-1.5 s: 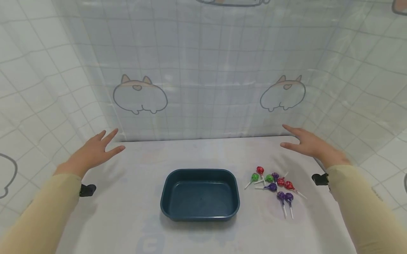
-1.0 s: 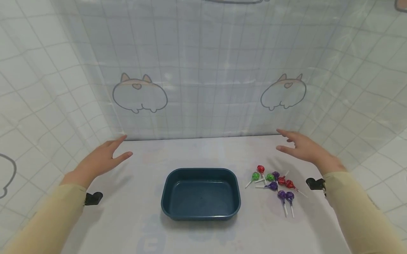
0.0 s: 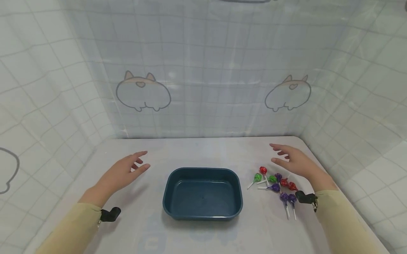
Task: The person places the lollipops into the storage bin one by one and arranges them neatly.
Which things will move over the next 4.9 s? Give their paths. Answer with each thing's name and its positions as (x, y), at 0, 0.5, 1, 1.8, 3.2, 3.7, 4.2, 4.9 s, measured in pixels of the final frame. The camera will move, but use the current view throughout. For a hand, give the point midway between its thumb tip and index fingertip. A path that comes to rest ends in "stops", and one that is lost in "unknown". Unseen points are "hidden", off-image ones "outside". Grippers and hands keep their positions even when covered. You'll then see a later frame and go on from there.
red lollipop: (264, 172) (264, 172) (264, 172) (264, 172) (264, 161) (255, 160) (247, 165) (237, 167)
left hand: (140, 161) (152, 172) (162, 180) (166, 179) stops
right hand: (267, 154) (262, 157) (260, 164) (258, 167) (257, 162) (248, 161) (241, 165) (231, 168)

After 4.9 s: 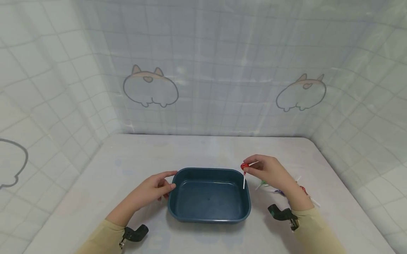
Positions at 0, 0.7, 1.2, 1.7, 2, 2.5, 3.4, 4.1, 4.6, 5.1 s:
red lollipop: (245, 169) (227, 173) (215, 174) (201, 181) (194, 184) (185, 191) (180, 196) stops
right hand: (239, 169) (220, 173) (208, 175) (194, 182) (188, 184) (179, 192) (173, 197) (172, 196) (176, 190) (190, 180)

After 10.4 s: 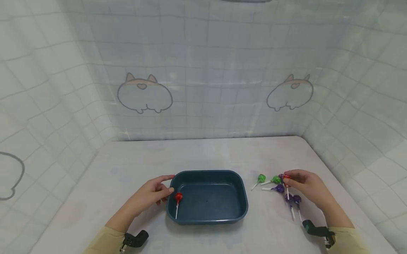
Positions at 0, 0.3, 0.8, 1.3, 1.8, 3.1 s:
red lollipop: (287, 179) (281, 177) (268, 172) (257, 169) (236, 164) (190, 182)
right hand: (281, 179) (275, 177) (263, 173) (252, 169) (230, 165) (183, 183)

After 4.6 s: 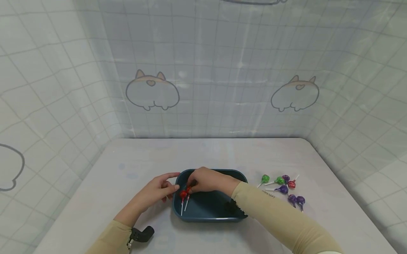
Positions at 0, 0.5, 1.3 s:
right hand: (182, 193) (183, 191) (192, 177)

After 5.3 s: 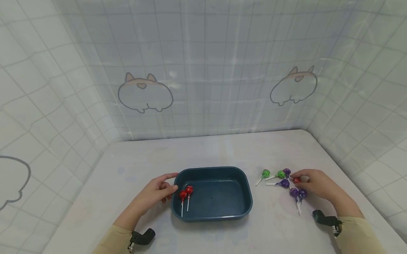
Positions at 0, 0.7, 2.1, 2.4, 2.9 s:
red lollipop: (296, 179) (292, 170) (263, 167) (252, 168) (230, 169)
right hand: (289, 183) (285, 172) (258, 167) (246, 169) (224, 168)

